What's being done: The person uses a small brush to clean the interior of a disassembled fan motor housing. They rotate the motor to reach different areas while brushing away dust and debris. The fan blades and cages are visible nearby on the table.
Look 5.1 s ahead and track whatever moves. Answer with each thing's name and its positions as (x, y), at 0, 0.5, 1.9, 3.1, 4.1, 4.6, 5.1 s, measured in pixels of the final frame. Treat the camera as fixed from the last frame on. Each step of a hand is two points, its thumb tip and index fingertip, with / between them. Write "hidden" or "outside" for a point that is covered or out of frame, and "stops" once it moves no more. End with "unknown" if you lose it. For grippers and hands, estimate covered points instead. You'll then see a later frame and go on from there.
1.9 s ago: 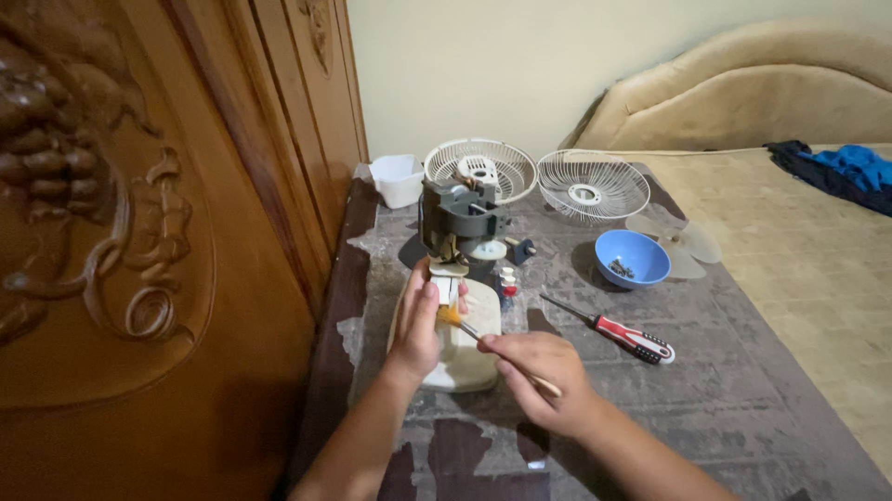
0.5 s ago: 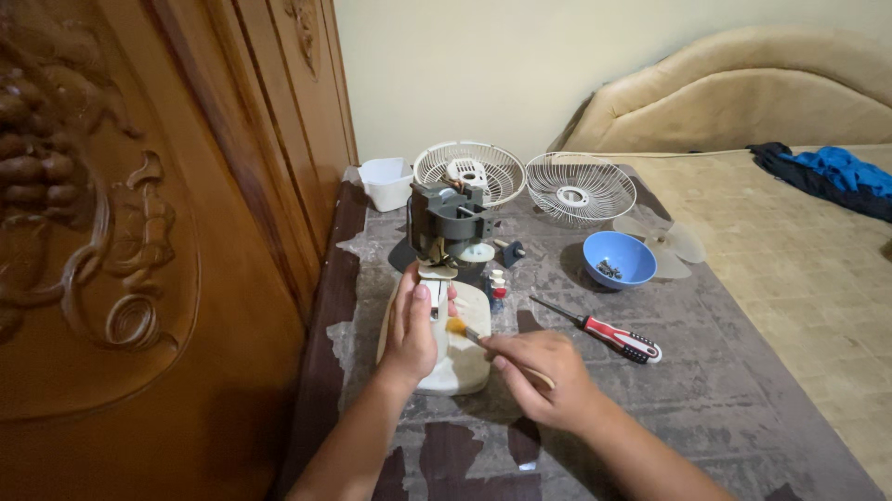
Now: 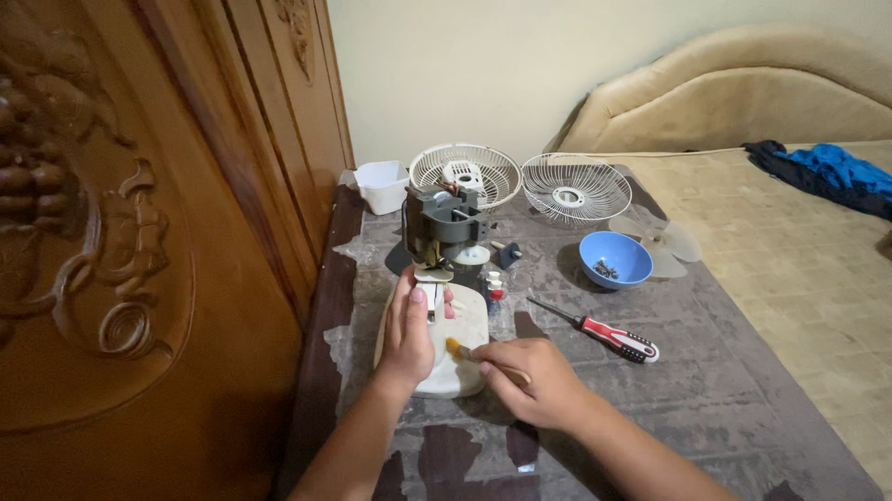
small wooden-handled brush: (485, 362) (484, 353) (482, 353) (498, 332) (487, 330) stops
white fan stand with exposed motor: (435, 281) (436, 280) (434, 280) (419, 303) stops
left hand: (415, 287)/(437, 264) (417, 288)/(439, 266) (455, 292)/(431, 278) (403, 311)/(416, 285) (411, 323)/(422, 290) (392, 323)/(386, 249) (366, 305)/(388, 247)
right hand: (485, 367)/(475, 358) (485, 359)/(475, 347) (474, 359)/(463, 338) (501, 329)/(492, 330) (488, 330)/(482, 332) stops

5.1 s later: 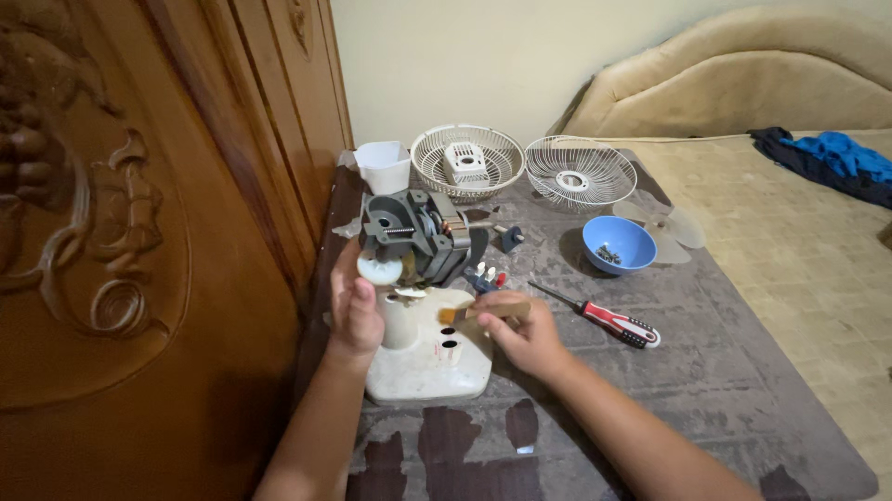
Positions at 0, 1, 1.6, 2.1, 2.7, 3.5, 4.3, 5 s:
left hand: (361, 289)/(384, 228) (360, 256)/(395, 228) (380, 258)/(396, 238) (386, 259)/(411, 249) (406, 264)/(420, 247) (415, 277)/(415, 238) (416, 274)/(371, 208) (424, 278)/(361, 230)

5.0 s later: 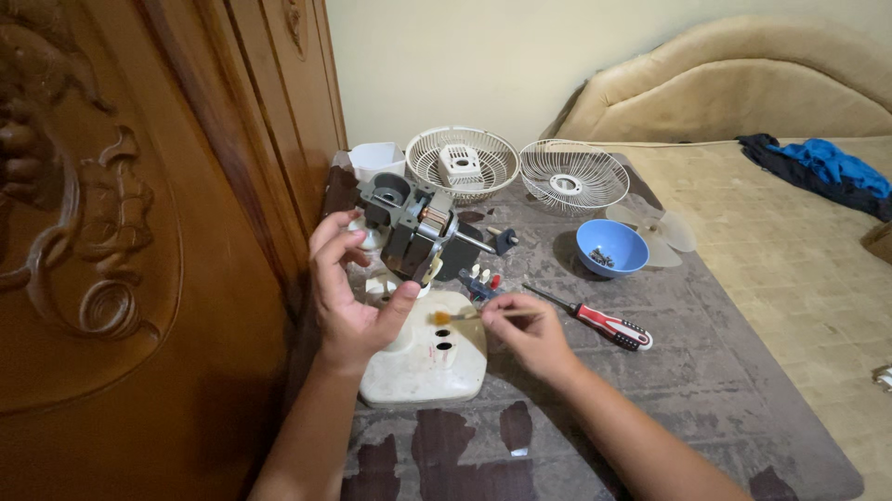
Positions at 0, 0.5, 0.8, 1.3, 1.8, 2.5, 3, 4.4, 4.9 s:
white fan stand with exposed motor: (413, 284) (405, 287) (398, 285) (388, 288) stops
left hand: (420, 280)/(356, 231) (406, 289)/(334, 250) (408, 286)/(326, 261) (394, 285)/(315, 250) (393, 287)/(394, 241) (417, 283)/(408, 251) (414, 279)/(405, 250) (428, 285)/(408, 255) (424, 283)/(410, 277)

